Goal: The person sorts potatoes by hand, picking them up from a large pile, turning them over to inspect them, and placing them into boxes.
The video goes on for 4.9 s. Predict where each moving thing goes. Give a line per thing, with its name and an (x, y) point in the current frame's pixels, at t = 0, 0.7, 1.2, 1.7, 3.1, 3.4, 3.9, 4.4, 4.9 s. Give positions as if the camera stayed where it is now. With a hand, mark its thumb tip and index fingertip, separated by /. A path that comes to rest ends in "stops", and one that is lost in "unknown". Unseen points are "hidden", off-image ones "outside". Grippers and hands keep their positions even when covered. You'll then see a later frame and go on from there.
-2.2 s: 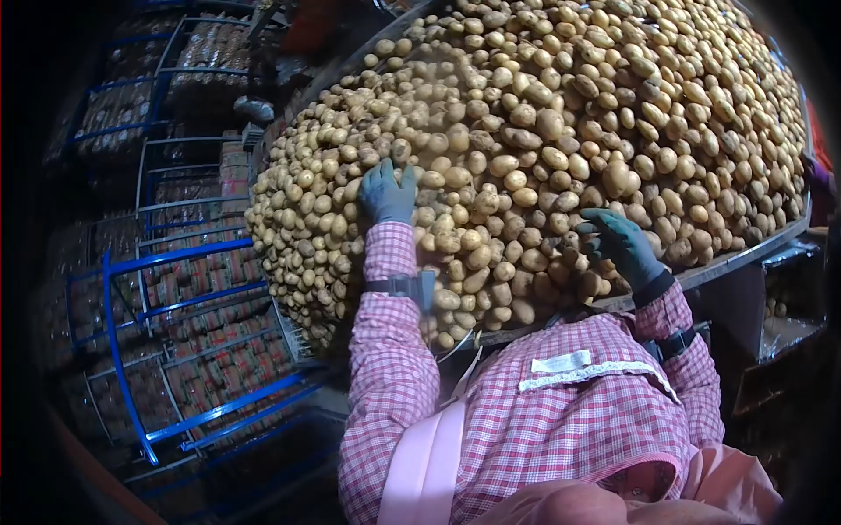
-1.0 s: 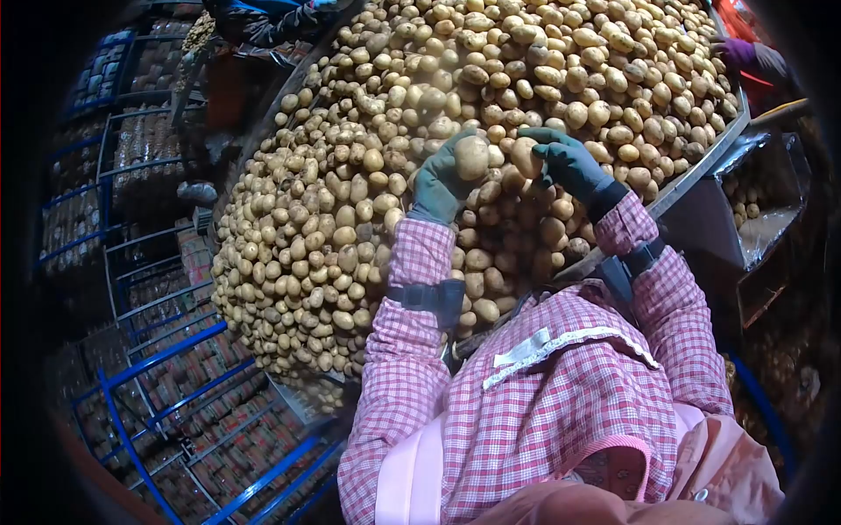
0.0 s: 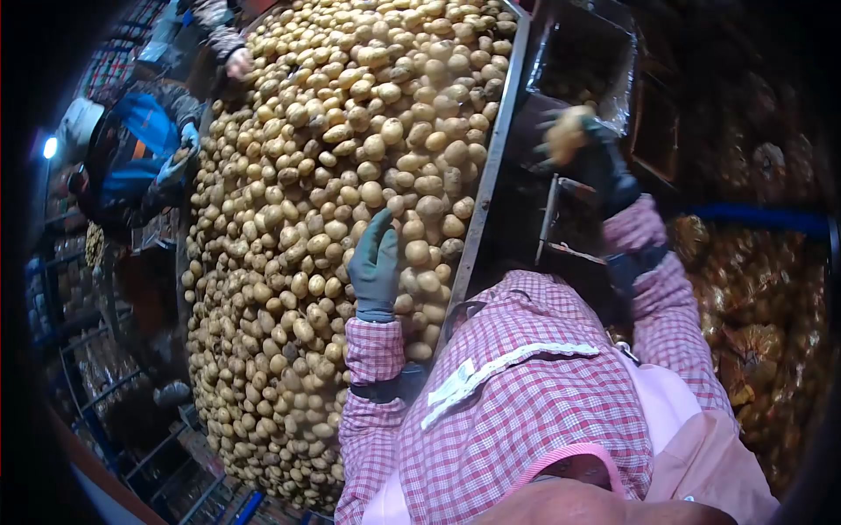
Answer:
round yellow potato: hidden hidden hidden hidden hidden (359, 55) (362, 150) (374, 251) (366, 232)
left hand: (392, 234)/(385, 213) (324, 276)/(313, 265) (326, 262)/(276, 248) (316, 186)/(268, 186) (334, 243)/(309, 235) (333, 240)/(308, 233) (325, 224)/(306, 217) (361, 235)/(349, 224) (295, 234)/(288, 224)
right hand: (588, 121)/(557, 122) (450, 118)/(439, 117) (372, 300)/(356, 292) (337, 212)/(322, 208) (370, 62)/(370, 51) (356, 54)/(357, 55) (362, 132)/(350, 153) (360, 229)/(355, 243) (359, 214)/(353, 230)

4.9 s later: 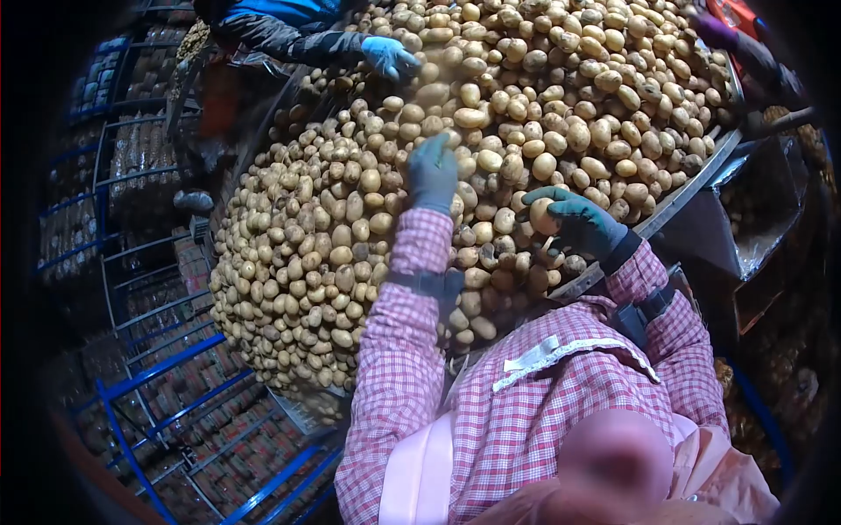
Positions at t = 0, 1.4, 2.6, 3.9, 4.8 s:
round yellow potato: (544, 217) (715, 288) hidden hidden hidden
left hand: (452, 152)/(448, 137) (540, 182)/(547, 176) (490, 181)/(483, 160) (484, 92)/(476, 86) (488, 53)/(487, 49)
right hand: (552, 198)/(529, 202) (744, 260)/(719, 249) (719, 188)/(709, 171) (580, 171)/(566, 174) (573, 139)/(560, 145)

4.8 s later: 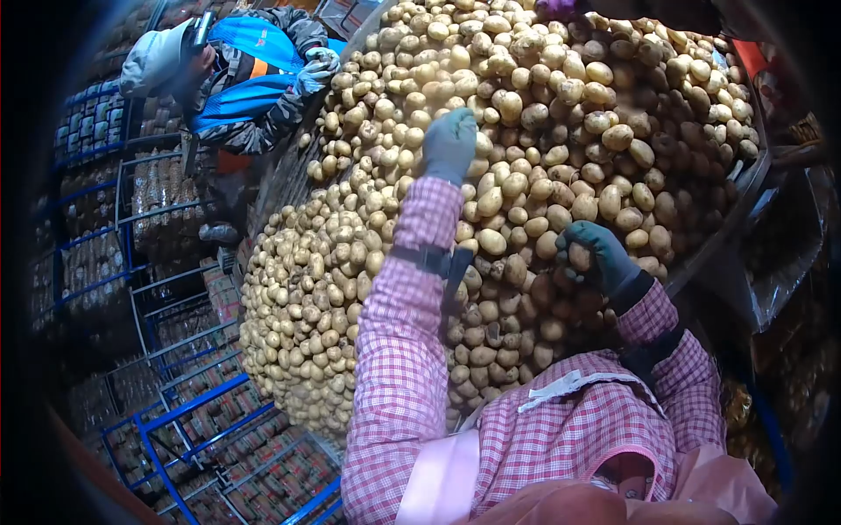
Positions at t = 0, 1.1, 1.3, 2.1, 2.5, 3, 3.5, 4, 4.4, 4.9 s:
small brown potato: (581, 256) (596, 282) (577, 293) hidden hidden hidden hidden hidden hidden hidden
oval pale potato: hidden (511, 164) (556, 246) hidden hidden hidden hidden hidden hidden hidden
left hand: (478, 122)/(477, 114) (500, 153)/(511, 144) (540, 235)/(547, 220) (417, 242)/(403, 227) (453, 187)/(419, 162) (394, 196)/(365, 186) (510, 239)/(477, 195) (454, 299)/(428, 262) (477, 257)/(437, 223) (367, 307)/(351, 292)
right hand: (574, 228)/(560, 233) (598, 223)/(562, 242) (572, 235)/(542, 251) (771, 255)/(766, 238) (652, 222)/(638, 208) (608, 236)/(593, 232) (561, 243)/(546, 240) (507, 343)/(498, 319) (488, 279)/(480, 258) (542, 255)/(530, 248)

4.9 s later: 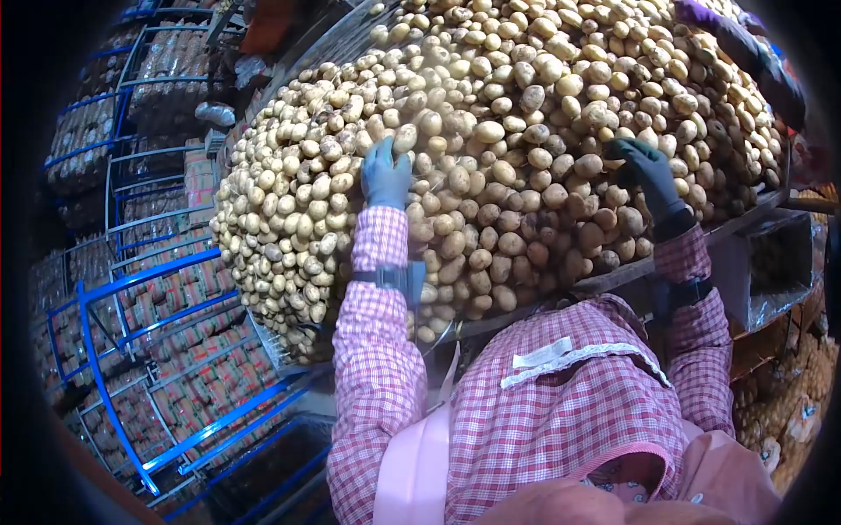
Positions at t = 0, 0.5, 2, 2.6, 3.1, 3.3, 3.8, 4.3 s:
oval brown potato: hidden hidden hidden hidden hidden hidden (564, 261) (630, 275)
left hand: (406, 155)/(393, 135) (485, 131)/(464, 96) (466, 253)/(442, 203) (520, 137)/(496, 96) (545, 183)/(539, 156) (569, 190)/(561, 157) (516, 192)/(537, 197) (508, 212)/(522, 198)
right hand: (623, 145)/(611, 139) (594, 215)/(584, 212) (545, 277)/(532, 267) (661, 153)/(659, 133) (633, 161)/(637, 150) (610, 160)/(608, 152) (537, 221)/(533, 227) (649, 241)/(627, 234)

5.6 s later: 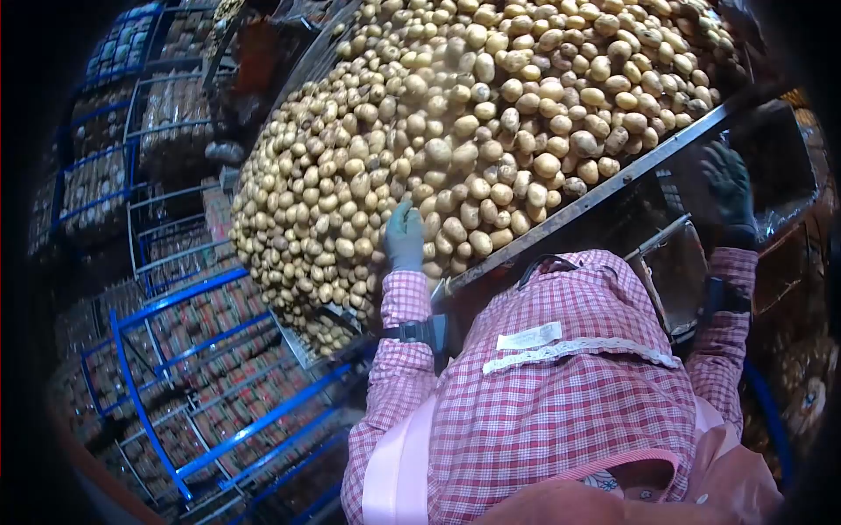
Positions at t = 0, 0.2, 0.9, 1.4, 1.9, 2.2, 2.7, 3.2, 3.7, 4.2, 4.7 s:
oblong pale potato: hidden hidden hidden (393, 224) (483, 232) (617, 158) (584, 212) hidden hidden hidden hidden
left hand: (416, 210)/(411, 201) (461, 223)/(439, 194) (424, 206)/(412, 191) (382, 210)/(400, 202) (429, 230)/(436, 220) (433, 207)/(418, 201) (444, 151)/(463, 148) (394, 191)/(386, 179) (404, 159)/(376, 147) (374, 149)/(356, 140) (378, 159)/(366, 134)
right hand: (729, 160)/(718, 144) (603, 166)/(588, 163) (519, 128)/(511, 124) (481, 254)/(474, 240) (471, 205)/(468, 221) (610, 132)/(597, 142) (574, 189)/(563, 189) (765, 143)/(760, 131) (521, 122)/(511, 117) (446, 156)/(445, 157) (429, 160)/(428, 166)

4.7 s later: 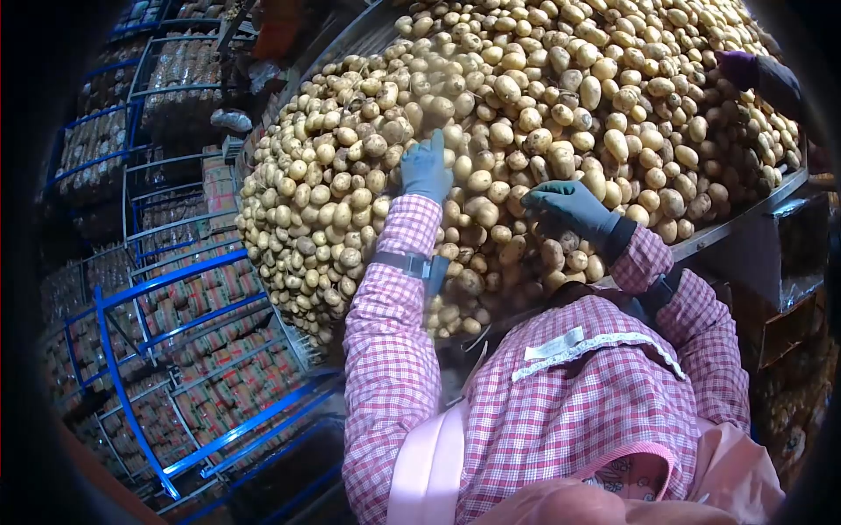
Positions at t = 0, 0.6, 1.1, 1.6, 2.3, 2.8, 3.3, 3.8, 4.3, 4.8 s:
oval tan potato: hidden (578, 220) (589, 201) (727, 319) hidden hidden hidden hidden hidden hidden
large oval potato: hidden hidden (539, 143) (720, 280) hidden hidden hidden hidden hidden hidden
long tan potato: hidden hidden hidden hidden hidden hidden (597, 172) (627, 207) (678, 231) (728, 316)
oval pale potato: hidden hidden hidden hidden hidden hidden hidden (516, 98) (655, 203) hidden
left hand: (450, 167)/(439, 134) (476, 109)/(459, 94) (536, 122)/(561, 121) (717, 256)/(724, 243) (685, 284)/(688, 278) (456, 134)/(446, 122) (542, 126)/(537, 109) (501, 80)/(532, 89) (659, 170)/(677, 204) (738, 260)/(733, 253)
right hand: (536, 193)/(527, 196) (569, 197)/(555, 197) (597, 168)/(567, 174) (752, 287)/(729, 275) (800, 285)/(801, 269) (671, 206)/(654, 200) (609, 170)/(594, 159) (626, 170)/(606, 171) (704, 193)/(662, 184) (748, 291)/(735, 283)

